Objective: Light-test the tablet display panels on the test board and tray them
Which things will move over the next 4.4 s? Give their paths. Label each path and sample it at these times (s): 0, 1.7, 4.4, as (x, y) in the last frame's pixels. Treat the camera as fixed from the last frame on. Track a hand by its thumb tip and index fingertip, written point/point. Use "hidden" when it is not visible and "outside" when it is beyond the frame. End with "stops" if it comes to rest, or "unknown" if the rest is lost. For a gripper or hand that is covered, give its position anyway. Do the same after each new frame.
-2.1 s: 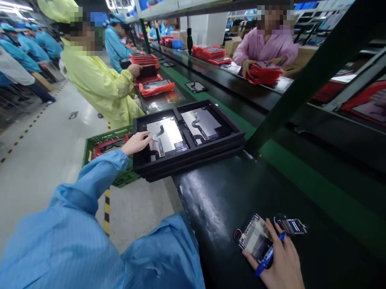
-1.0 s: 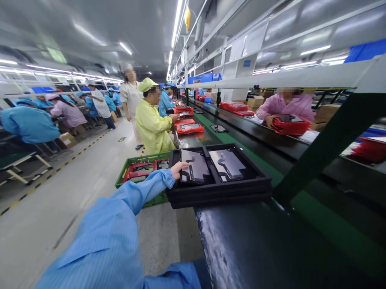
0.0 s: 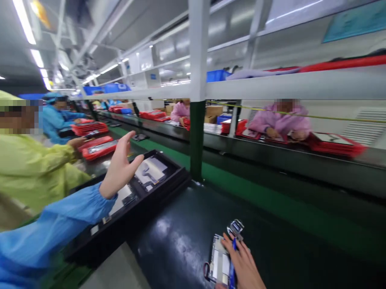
test board with clear plate: (220, 261) (223, 267) (291, 285)
printed paper form: hidden (179, 231) (197, 230)
blue pen: (233, 263) (237, 273) hidden
right hand: (221, 284)/(220, 242) (222, 286)/(223, 246) (276, 64)/(262, 66)

